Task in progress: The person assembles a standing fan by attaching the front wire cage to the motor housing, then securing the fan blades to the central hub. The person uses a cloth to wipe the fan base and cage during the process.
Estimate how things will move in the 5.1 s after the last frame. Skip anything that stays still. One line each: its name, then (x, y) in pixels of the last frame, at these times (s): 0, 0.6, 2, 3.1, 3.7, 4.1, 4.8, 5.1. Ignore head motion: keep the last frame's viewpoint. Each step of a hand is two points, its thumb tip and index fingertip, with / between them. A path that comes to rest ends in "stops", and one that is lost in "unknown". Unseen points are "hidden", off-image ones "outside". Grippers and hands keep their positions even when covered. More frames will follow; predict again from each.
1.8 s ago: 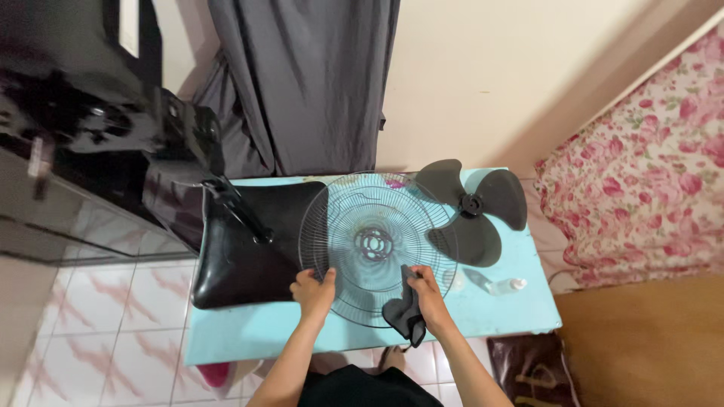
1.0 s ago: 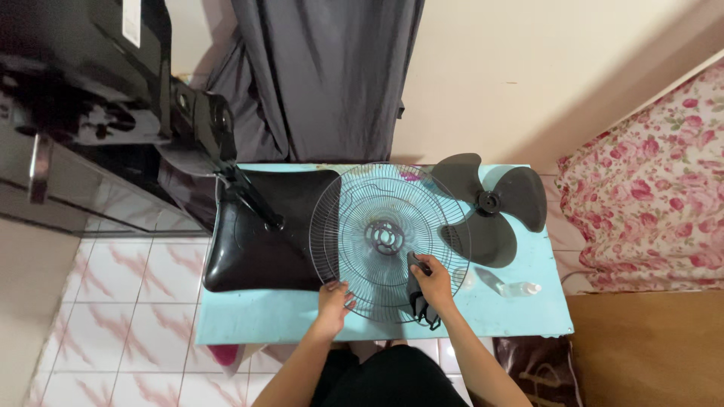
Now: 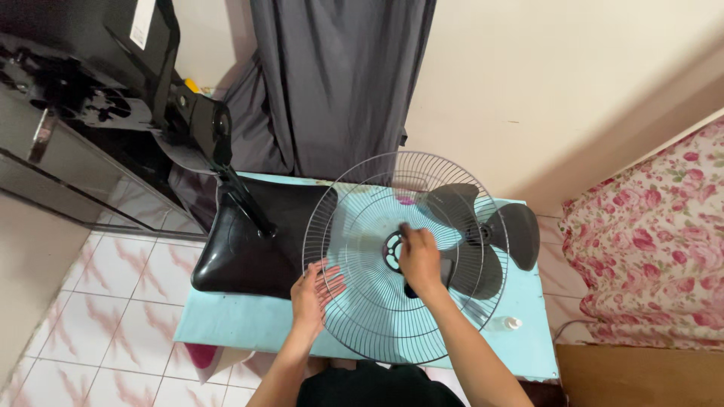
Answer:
round wire fan cage: (404, 254) (412, 248) (410, 238) (405, 241) stops
dark gray cloth with strap: (437, 271) (459, 271) (442, 287) (434, 268) (433, 252) (455, 272) (461, 270) (435, 261)
left hand: (310, 265)/(328, 261) (313, 254)/(332, 251) (312, 251)/(328, 248) (307, 256)/(324, 252) (306, 254)/(323, 251) stops
right hand: (404, 244)/(403, 226) (420, 243)/(417, 227) (401, 267)/(397, 251) (393, 258)/(383, 243) (396, 240)/(386, 222) (416, 253)/(415, 237) (423, 243)/(420, 228) (393, 252)/(383, 237)

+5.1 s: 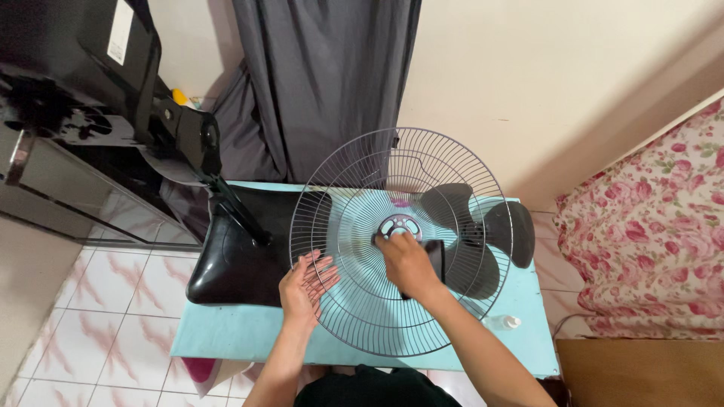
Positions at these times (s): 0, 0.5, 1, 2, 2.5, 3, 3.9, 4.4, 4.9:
round wire fan cage: (400, 239) (401, 239) (400, 239) (396, 235) (396, 238) (401, 239) (397, 236) (395, 238) (382, 239)
dark gray cloth with strap: (432, 260) (441, 247) (451, 246) (430, 254) (422, 271) (442, 254) (462, 265) (415, 275) (416, 264)
right hand: (390, 253)/(379, 238) (399, 238)/(388, 219) (407, 230)/(399, 214) (385, 243)/(374, 226) (416, 230)/(412, 213) (401, 231)/(395, 212) (423, 241)/(416, 221) (412, 232)/(408, 213) (377, 240)/(372, 222)

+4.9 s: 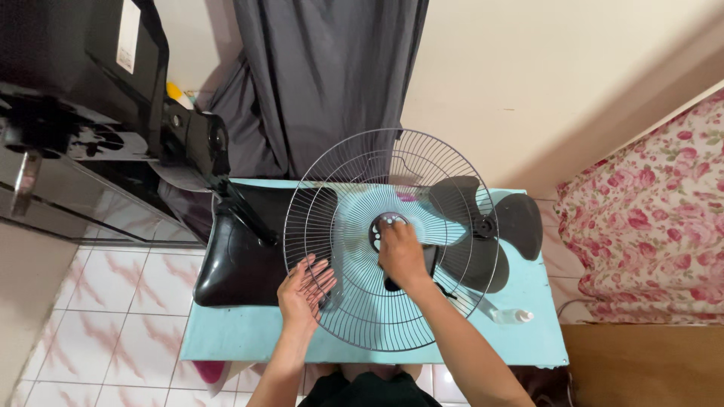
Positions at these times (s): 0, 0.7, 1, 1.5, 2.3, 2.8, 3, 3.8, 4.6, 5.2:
round wire fan cage: (390, 237) (352, 269) (345, 279) (355, 265) (390, 278) (353, 290) (307, 297) (112, 189) (75, 121) (69, 103)
dark gray cloth with strap: (425, 261) (423, 284) (453, 293) (447, 330) (423, 301) stops
left hand: (298, 265)/(313, 258) (259, 289)/(275, 284) (256, 298)/(270, 293) (272, 295)/(284, 288) (284, 308)/(304, 296) (180, 354)/(238, 310) (93, 371)/(175, 314) outside outside outside
right hand: (386, 239)/(381, 221) (445, 248)/(449, 242) (475, 255)/(477, 249) (461, 295)/(467, 293) (496, 285)/(489, 270) (475, 306)/(478, 294) (459, 322)/(447, 303) (384, 249)/(378, 213) (358, 192)/(354, 159) (343, 187)/(346, 152)

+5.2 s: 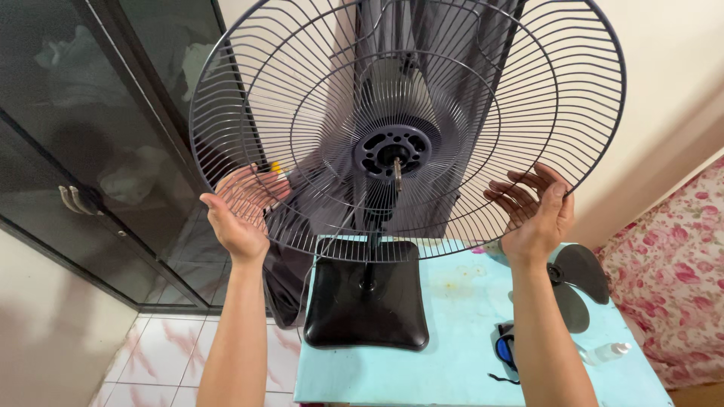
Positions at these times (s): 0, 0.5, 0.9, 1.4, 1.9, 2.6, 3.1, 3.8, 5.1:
round wire fan cage: (397, 138) (402, 138) (403, 139) (405, 140) (405, 140) (403, 143) (405, 160) (406, 156) (384, 194)
left hand: (199, 195)/(249, 170) (201, 193)/(252, 167) (204, 192)/(258, 168) (210, 195)/(257, 171) (206, 189)/(255, 168) (208, 200)/(253, 173) (217, 203)/(252, 176) (220, 206)/(251, 182) (368, 311)/(355, 274)
right hand: (564, 183)/(541, 170) (566, 183)/(544, 170) (563, 182)/(545, 173) (564, 187)/(546, 176) (565, 182)/(547, 175) (563, 190)/(547, 180) (558, 195)/(550, 185) (558, 197)/(546, 191) (449, 306)/(468, 284)

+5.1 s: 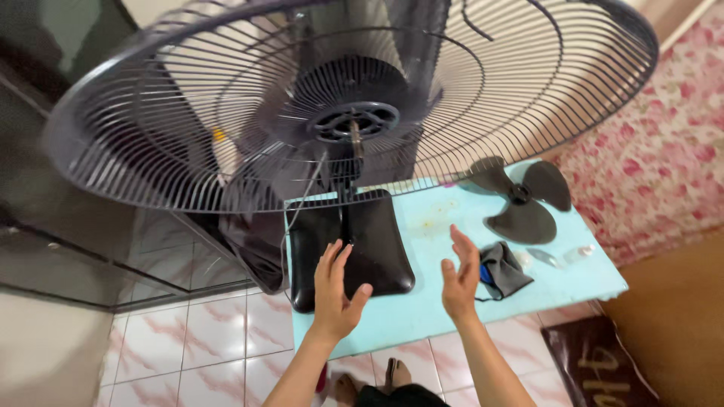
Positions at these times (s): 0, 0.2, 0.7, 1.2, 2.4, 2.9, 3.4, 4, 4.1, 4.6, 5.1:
dark gray cloth with strap: (502, 270) (502, 270) (502, 270) (534, 269) (478, 269) (476, 274) (480, 276) (490, 273) stops
left hand: (368, 284)/(347, 250) (386, 289)/(363, 245) (458, 289)/(434, 248) (534, 285)/(516, 253) (481, 272)/(462, 270) (483, 284)/(470, 264) (489, 283)/(474, 267) (494, 245)/(485, 246) (494, 241)/(488, 241) (496, 237)/(490, 236) (474, 228)/(470, 221)
right hand: (446, 260)/(459, 234) (443, 274)/(461, 246) (514, 269)/(520, 252) (554, 271)/(551, 261) (513, 282)/(510, 274) (534, 256)/(544, 248) (533, 256)/(535, 249) (580, 204)/(575, 202) (583, 198)/(577, 196) (577, 179)/(574, 175) (571, 180)/(566, 182)

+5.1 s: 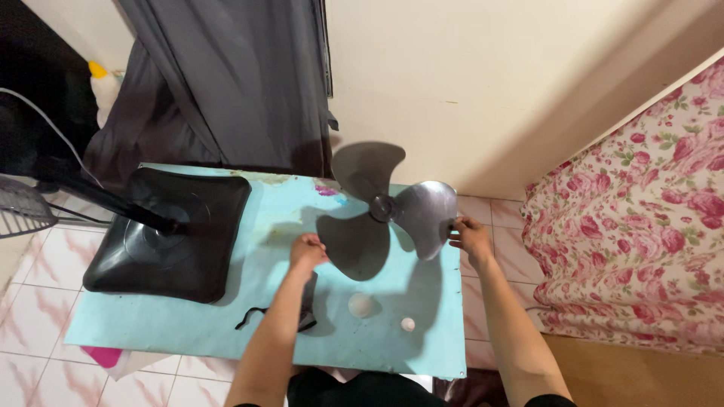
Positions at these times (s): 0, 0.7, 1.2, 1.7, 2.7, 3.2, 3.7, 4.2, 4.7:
black three-blade fan propeller: (382, 208) (319, 224) (350, 214) (352, 214) (331, 227) stops
white plastic lock nut ring: hidden hidden (351, 253) (351, 253) (337, 279) (247, 330) (211, 380) (120, 371) outside
left hand: (322, 245)/(321, 236) (254, 244)/(257, 237) (285, 231)/(288, 223) (287, 228)/(289, 222) (284, 285)/(283, 269) (216, 364)/(230, 316) outside/(186, 372) outside/(64, 372) outside
right hand: (456, 221)/(452, 222) (375, 251)/(378, 258) (408, 245)/(410, 245) (405, 249)/(408, 255) (329, 296)/(331, 284) (234, 359)/(248, 320) outside/(196, 373) outside/(91, 366) outside

